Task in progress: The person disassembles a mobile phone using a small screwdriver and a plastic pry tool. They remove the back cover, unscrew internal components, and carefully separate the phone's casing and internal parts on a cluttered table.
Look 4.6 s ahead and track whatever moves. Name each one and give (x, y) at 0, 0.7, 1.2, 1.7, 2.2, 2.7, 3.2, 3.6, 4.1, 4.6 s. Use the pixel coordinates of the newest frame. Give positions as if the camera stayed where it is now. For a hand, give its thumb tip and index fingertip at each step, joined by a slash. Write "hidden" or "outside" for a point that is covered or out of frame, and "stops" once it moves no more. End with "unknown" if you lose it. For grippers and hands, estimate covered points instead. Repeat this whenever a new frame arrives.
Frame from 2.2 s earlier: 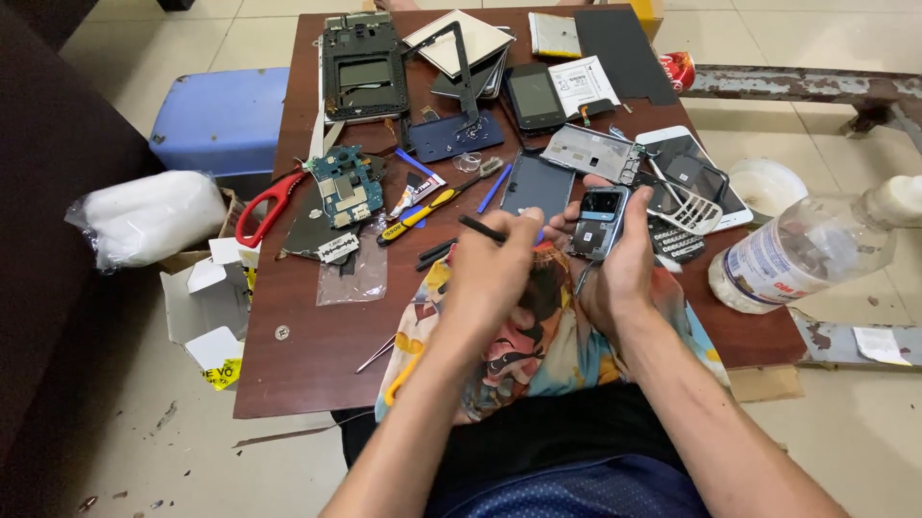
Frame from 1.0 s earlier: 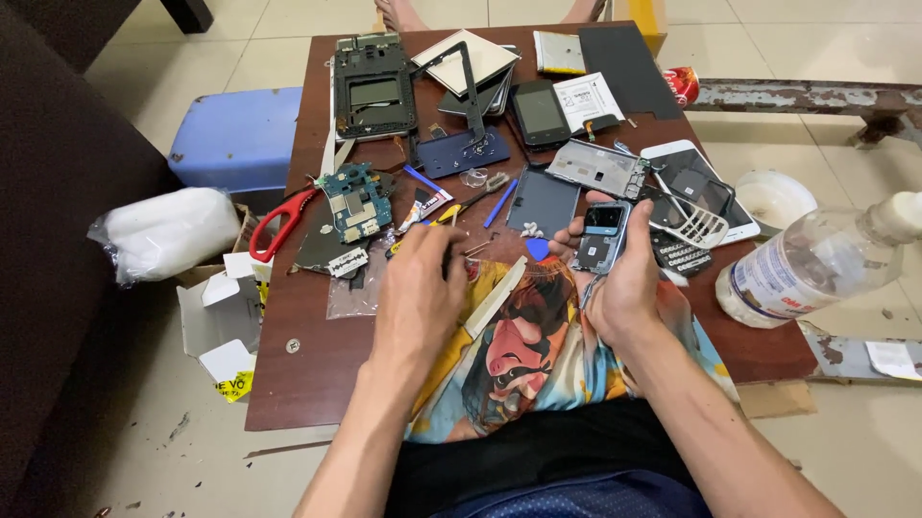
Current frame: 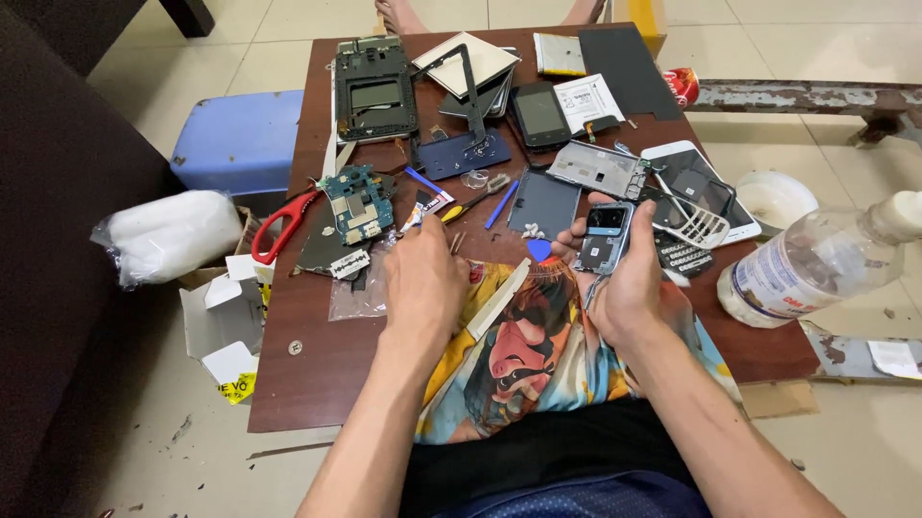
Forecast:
small black screwdriver: hidden hidden hidden hidden (512, 243) (554, 240) (550, 247) (529, 249) (502, 252) (502, 252)
left hand: (454, 264)/(442, 246) (444, 266)/(440, 252) (415, 240)/(416, 230) (397, 237)/(397, 231) (494, 237)/(516, 208) (568, 238)/(576, 255) (566, 255)/(568, 251) (499, 245)/(484, 239) (382, 346)/(382, 333) (385, 383)/(396, 367)
right hand: (661, 204)/(597, 195) (661, 204)/(596, 195) (659, 203)/(595, 194) (658, 203)/(594, 195) (663, 206)/(592, 195) (663, 207)/(594, 196) (659, 207)/(590, 199) (651, 206)/(583, 198) (646, 195)/(580, 190) (643, 204)/(578, 199)

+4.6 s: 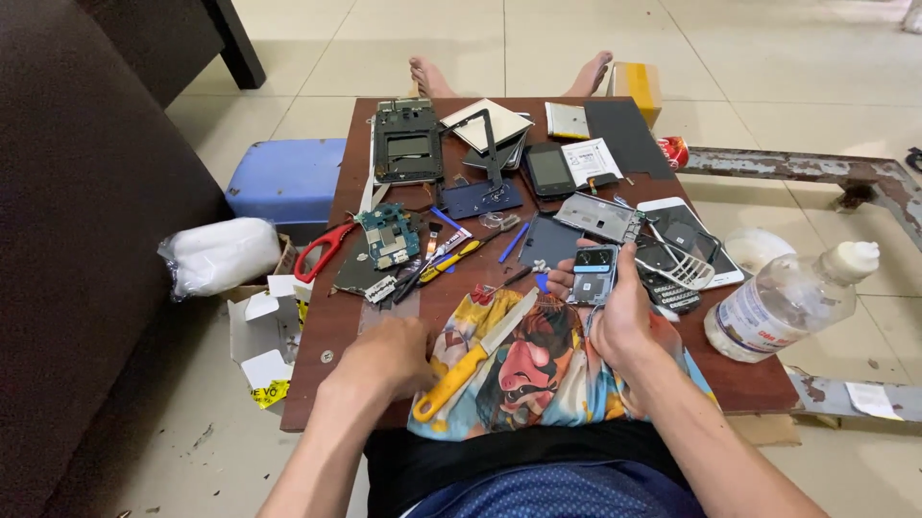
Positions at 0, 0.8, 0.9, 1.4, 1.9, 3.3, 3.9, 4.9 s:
reddish metal tweezers: hidden (516, 247) (555, 269) (586, 305) (585, 308) (587, 307) (588, 306) hidden
left hand: (416, 380)/(424, 369) (513, 275)/(503, 264) (557, 282)/(550, 278) (595, 314)/(587, 303) (593, 315)/(585, 307) (588, 314)/(586, 311) (590, 311)/(586, 307) (476, 220)/(469, 230)

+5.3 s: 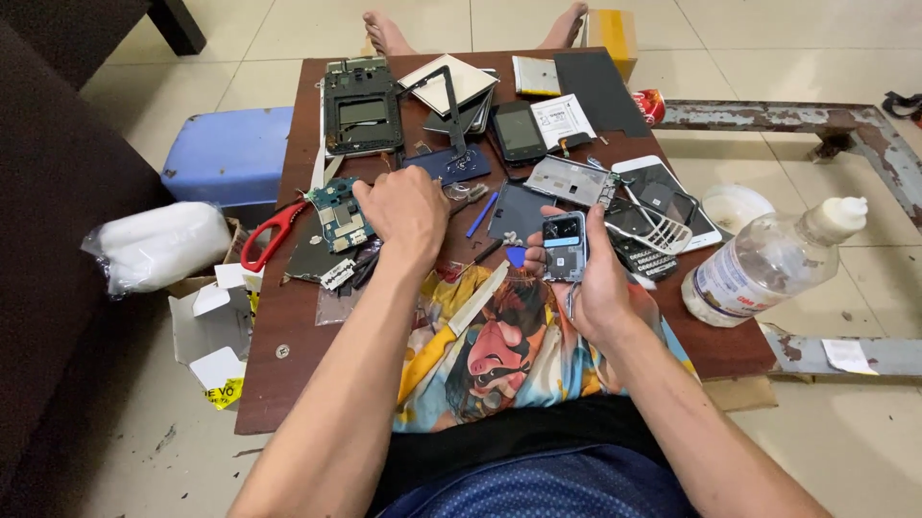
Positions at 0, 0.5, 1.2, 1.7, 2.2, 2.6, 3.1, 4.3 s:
small black screwdriver: (490, 250) (490, 250) (490, 250) (498, 242) (496, 287) (524, 293) (527, 293) (533, 291)
left hand: (435, 183)/(419, 195) (474, 258)/(467, 248) (447, 287)/(428, 285) (481, 248)/(476, 252) (513, 272)/(515, 274) (513, 303)/(514, 296) (521, 302)/(517, 306) (534, 313)/(516, 298)
right hand: (610, 206)/(549, 208) (610, 209)/(549, 208) (606, 210)/(549, 218) (606, 209)/(548, 215) (604, 208)/(542, 214) (600, 205)/(538, 213) (592, 208)/(536, 215) (591, 204)/(531, 224)

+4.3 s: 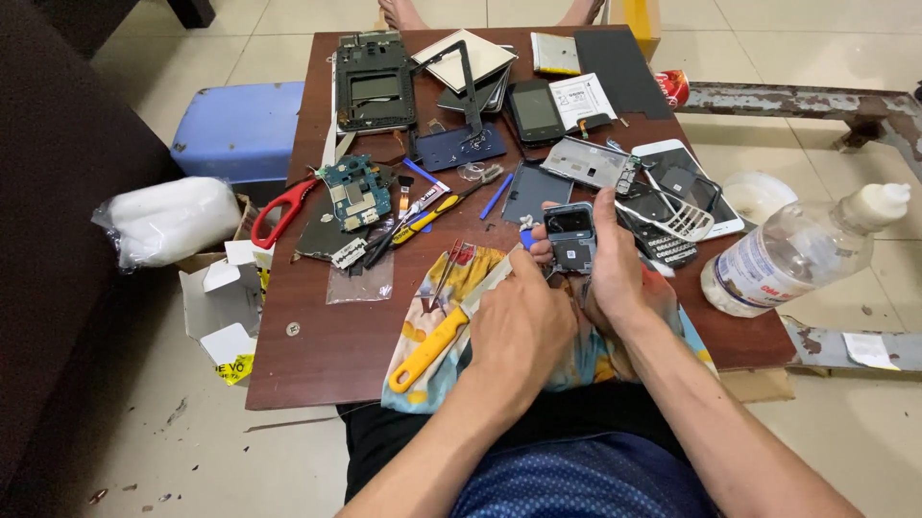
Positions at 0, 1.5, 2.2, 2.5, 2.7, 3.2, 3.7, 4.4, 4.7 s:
left hand: (551, 296)/(532, 281) (545, 299)/(531, 293) (549, 292)/(535, 300) (546, 274)/(556, 281) (548, 280)/(555, 299) (552, 293)/(540, 297) (552, 269)/(536, 293) (539, 285)/(527, 303) (542, 284)/(529, 297)

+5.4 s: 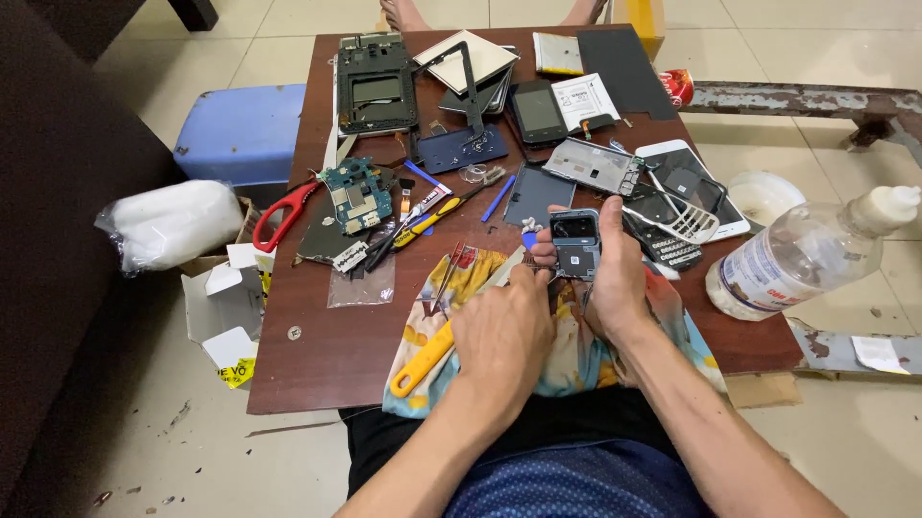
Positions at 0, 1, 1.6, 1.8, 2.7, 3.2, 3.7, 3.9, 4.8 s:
opened light-blue flip phone: (576, 243) (582, 241) (595, 225) (587, 220) (576, 279) (581, 273) (582, 269) (582, 268) (591, 249)
small black screwdriver: (552, 278) (553, 272) (533, 261) (512, 259) (539, 263) (533, 263) (536, 269) (536, 270) (565, 273)
left hand: (544, 275)/(525, 303) (550, 277)/(529, 303) (535, 271)/(521, 278) (522, 264)/(512, 269) (534, 271)/(530, 280) (537, 278)/(529, 284) (540, 285)/(533, 287) (540, 287)/(533, 287) (565, 283)/(554, 292)
right hand: (624, 197)/(557, 208) (626, 201)/(565, 204) (596, 196)/(583, 187) (584, 204)/(594, 194) (556, 271)/(559, 251) (577, 248)/(572, 238) (590, 230)/(575, 233) (593, 232)/(578, 234) (616, 223)/(599, 233)

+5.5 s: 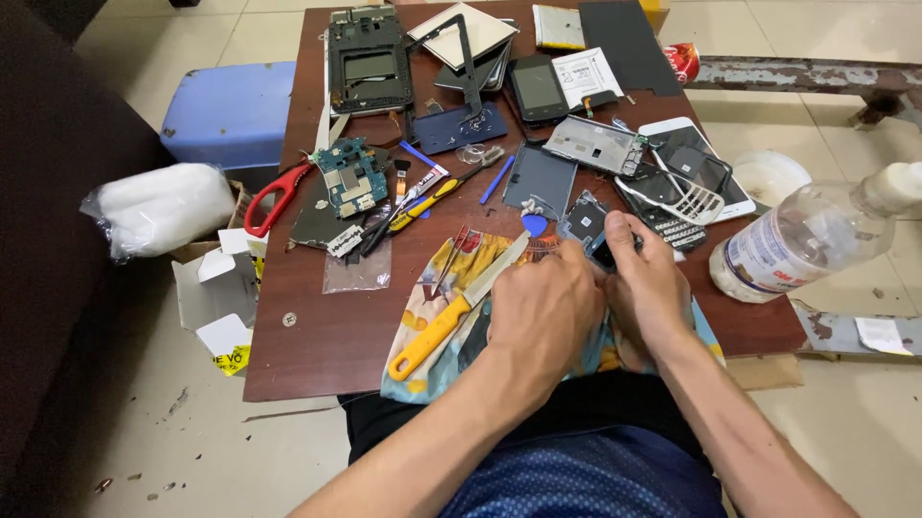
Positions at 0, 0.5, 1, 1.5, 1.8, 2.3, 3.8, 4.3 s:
left hand: (581, 274)/(564, 273) (580, 264)/(568, 285) (561, 267)/(548, 267) (565, 268)/(557, 275) (555, 255)/(574, 278) (573, 263)/(564, 261) (584, 260)/(562, 265) (577, 246)/(555, 258)
right hand: (602, 216)/(614, 224) (611, 223)/(595, 231) (611, 223)/(596, 230) (612, 220)/(592, 230) (613, 223)/(593, 231) (614, 217)/(599, 225) (609, 219)/(611, 225) (614, 216)/(613, 223)

